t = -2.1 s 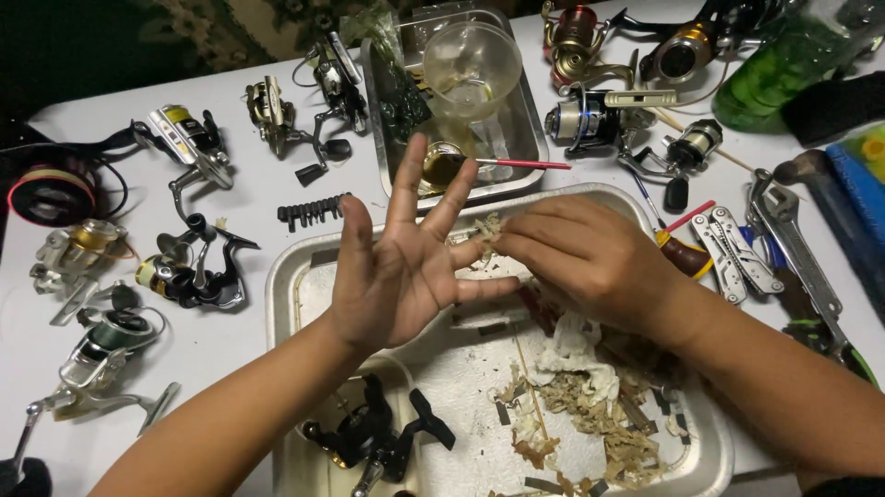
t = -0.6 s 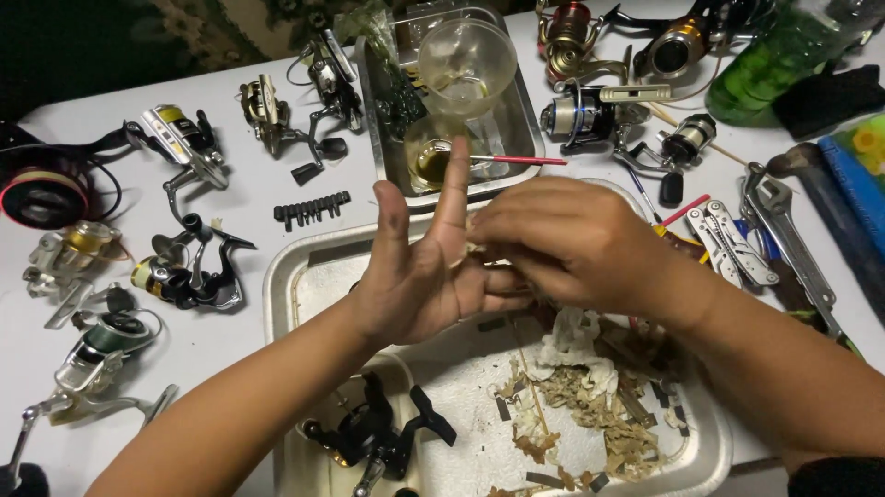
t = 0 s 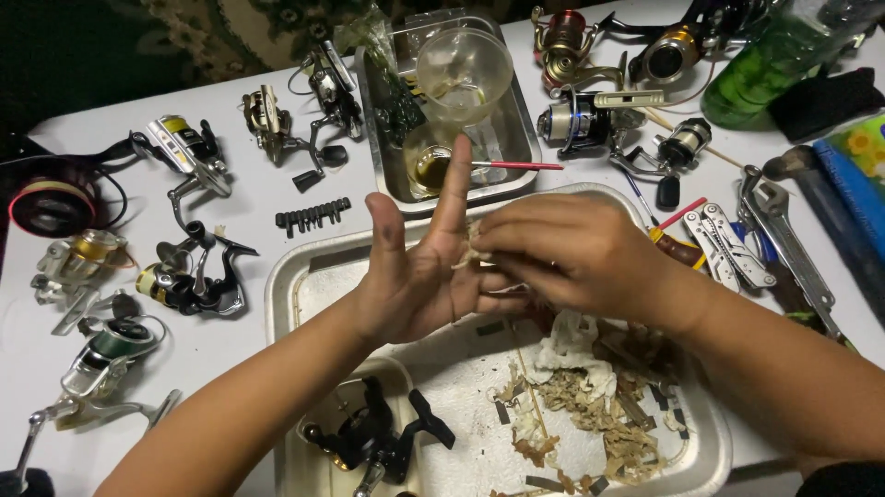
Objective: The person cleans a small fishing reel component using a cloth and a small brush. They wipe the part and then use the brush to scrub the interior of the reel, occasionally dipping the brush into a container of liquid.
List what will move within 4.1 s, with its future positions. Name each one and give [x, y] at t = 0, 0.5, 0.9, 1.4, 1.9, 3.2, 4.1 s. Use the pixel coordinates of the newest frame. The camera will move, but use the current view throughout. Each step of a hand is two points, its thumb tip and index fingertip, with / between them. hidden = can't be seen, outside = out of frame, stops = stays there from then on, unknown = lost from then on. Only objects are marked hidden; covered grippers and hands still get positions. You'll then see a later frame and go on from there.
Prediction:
crumpled stained tissue wad: [473, 248] [503, 208] [478, 255] [509, 237] [525, 274] [556, 295] [556, 295]
left hand: [376, 194]/[469, 142] [345, 187]/[456, 143] [376, 235]/[453, 138] [333, 219]/[405, 126] [382, 218]/[405, 119] [354, 282]/[365, 260] [343, 277]/[343, 254]
right hand: [491, 265]/[478, 251] [510, 231]/[510, 218] [488, 261]/[471, 249] [527, 247]/[506, 238] [547, 291]/[519, 274] [584, 307]/[529, 249] [376, 470]/[356, 442]

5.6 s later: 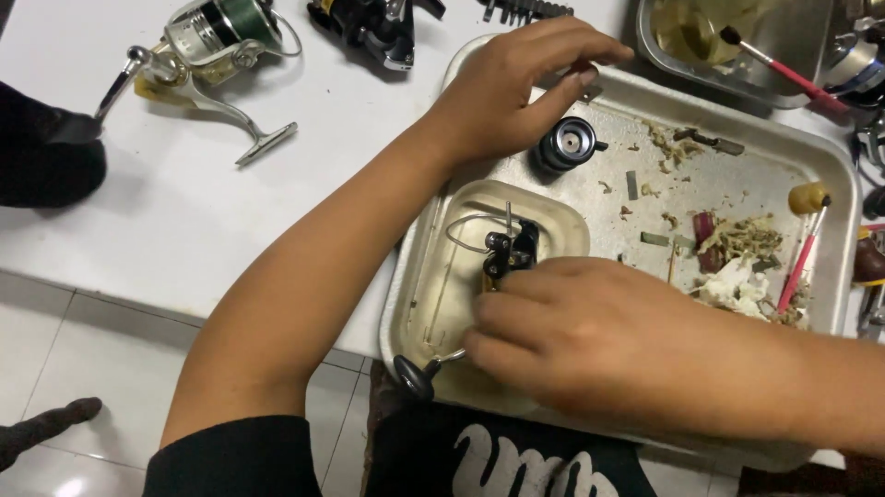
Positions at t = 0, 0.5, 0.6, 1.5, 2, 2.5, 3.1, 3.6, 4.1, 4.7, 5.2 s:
black and silver reel spool: [567, 145] [567, 145] [567, 145] [567, 145] [567, 145] [569, 135] [786, 107] [757, 100] [736, 99] [816, 55] [772, 73]
thin wire retaining clip: hidden hidden hidden hidden [683, 186] [770, 143] [846, 114] [835, 73] [784, 93] [820, 72] [798, 82]
left hand: [593, 74]/[626, 58] [580, 71]/[617, 57] [579, 71]/[618, 57] [578, 70]/[614, 57] [603, 93]/[634, 47] [555, 173]/[584, 110] [778, 143]/[802, 85] [744, 143]/[788, 80] [727, 142]/[768, 77] [813, 112]/[868, 31] [770, 120]/[802, 62]
right hand: [492, 357]/[494, 350] [449, 346]/[474, 351] [441, 349]/[472, 350] [459, 328]/[483, 340] [684, 213]/[699, 184] [784, 155]/[781, 148] [859, 126]/[850, 97] [838, 85]/[853, 49] [786, 112]/[790, 89] [827, 87]/[845, 56] [807, 94]/[822, 78]

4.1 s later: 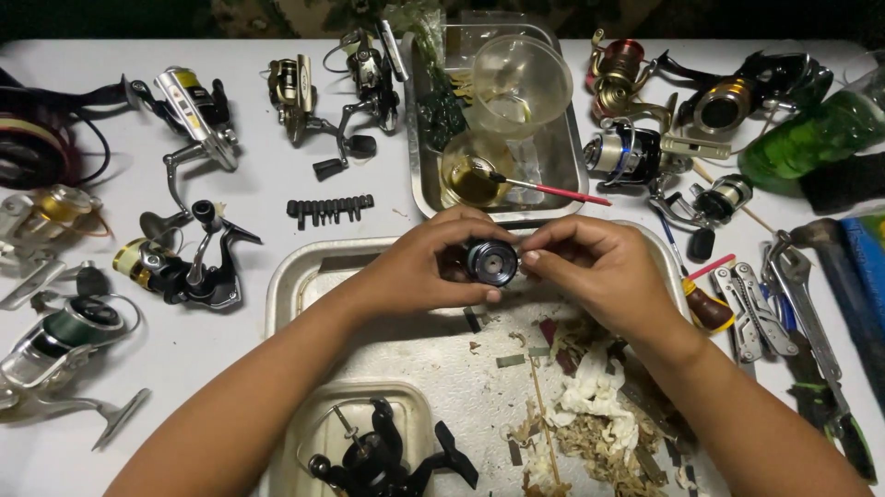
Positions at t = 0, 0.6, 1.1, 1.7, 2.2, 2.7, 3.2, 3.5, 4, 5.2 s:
black and silver reel spool: [491, 262] [514, 233] [510, 233] [513, 236] [509, 240] [510, 244] [506, 244] [507, 245] [506, 245] [512, 251]
thin wire retaining clip: [519, 253] [542, 225] [528, 238] [516, 248] hidden hidden hidden hidden hidden hidden
left hand: [497, 300]/[507, 238] [527, 279]/[544, 203] [524, 270]/[528, 218] [509, 247]/[534, 220] [510, 245]/[536, 229] [506, 240]/[539, 228] [510, 258]/[535, 233] [514, 260]/[533, 232] [513, 257]/[532, 228] [524, 267]/[534, 203]
right hand: [526, 266]/[522, 248] [553, 234]/[554, 208] [539, 245]/[544, 231] [520, 249]/[519, 243] [524, 261]/[525, 249] [521, 268]/[519, 258] [523, 264]/[521, 253] [522, 268]/[518, 252] [524, 266]/[530, 239] [523, 265]/[532, 194]

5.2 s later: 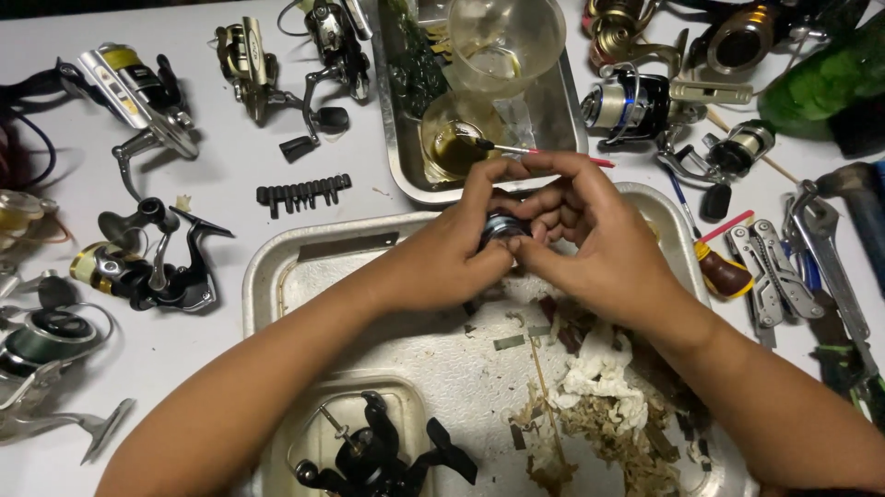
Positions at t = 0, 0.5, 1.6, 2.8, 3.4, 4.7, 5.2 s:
black and silver reel spool: [503, 231] [483, 222] [483, 200] [479, 211] [475, 203] [487, 221] [489, 221]
screwdriver with magenta handle: [557, 315] [557, 315] [557, 315] [557, 315] [733, 256] [683, 233] [676, 259]
crumpled white tissue: [600, 378] [600, 378] [607, 378] [565, 465] stops
left hand: [517, 248]/[526, 173] [494, 215]/[500, 164] [491, 228]/[472, 183] [492, 236]/[486, 186] [490, 238]/[490, 179] [498, 251]/[511, 202] [499, 254]/[511, 206]
right hand: [516, 245]/[523, 163] [566, 214]/[557, 200] [589, 412]/[583, 323] [578, 359]/[596, 357] [739, 270]/[732, 264] [598, 213]/[641, 206] [584, 238]/[612, 225]

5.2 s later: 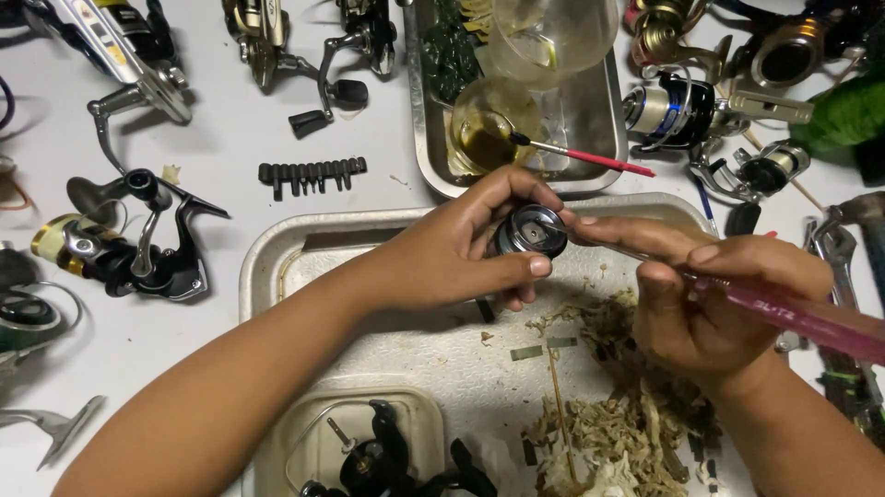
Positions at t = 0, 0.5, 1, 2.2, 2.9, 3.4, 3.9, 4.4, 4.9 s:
black and silver reel spool: [532, 233] [531, 233] [530, 232] [543, 246] [546, 256] [551, 266] [554, 284] [545, 261] [541, 252]
screwdriver with magenta handle: [754, 298] [755, 266] [767, 250] [794, 306] [769, 317] [764, 330] [760, 305] [808, 272] [758, 353]
left hand: [545, 272]/[557, 217] [545, 268]/[555, 216] [539, 272]/[549, 214] [536, 280]/[583, 224] [522, 296]/[582, 252] [523, 305]/[583, 258] [522, 316]/[590, 270] [536, 298]/[581, 236] [541, 293]/[577, 226]
right hand: [650, 265]/[687, 255] [649, 231]/[714, 236] [697, 238]/[774, 222] [718, 267]/[785, 271] [662, 294]/[699, 287] [665, 308]/[703, 306] [675, 300]/[708, 296] [751, 259]/[790, 248] [670, 314]/[710, 315]

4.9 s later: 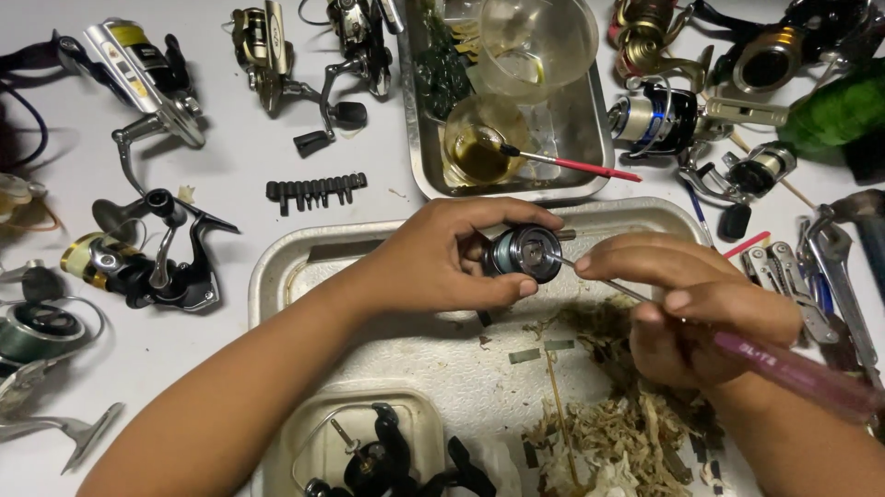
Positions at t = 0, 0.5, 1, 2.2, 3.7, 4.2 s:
black and silver reel spool: [527, 254] [527, 254] [531, 259] [534, 271] [527, 251] [528, 241]
screwdriver with magenta handle: [726, 340] [705, 349] [721, 349] [726, 326] [739, 306] [743, 286]
left hand: [527, 292]/[560, 229] [528, 290]/[560, 227] [532, 293]/[568, 231] [525, 303]/[574, 238] [529, 285]/[564, 213] [530, 271]/[558, 205]
right hand: [646, 307]/[680, 305] [636, 320]/[662, 315] [646, 318]/[669, 309] [649, 304]/[668, 298] [657, 268]/[699, 270] [665, 262]/[699, 252]

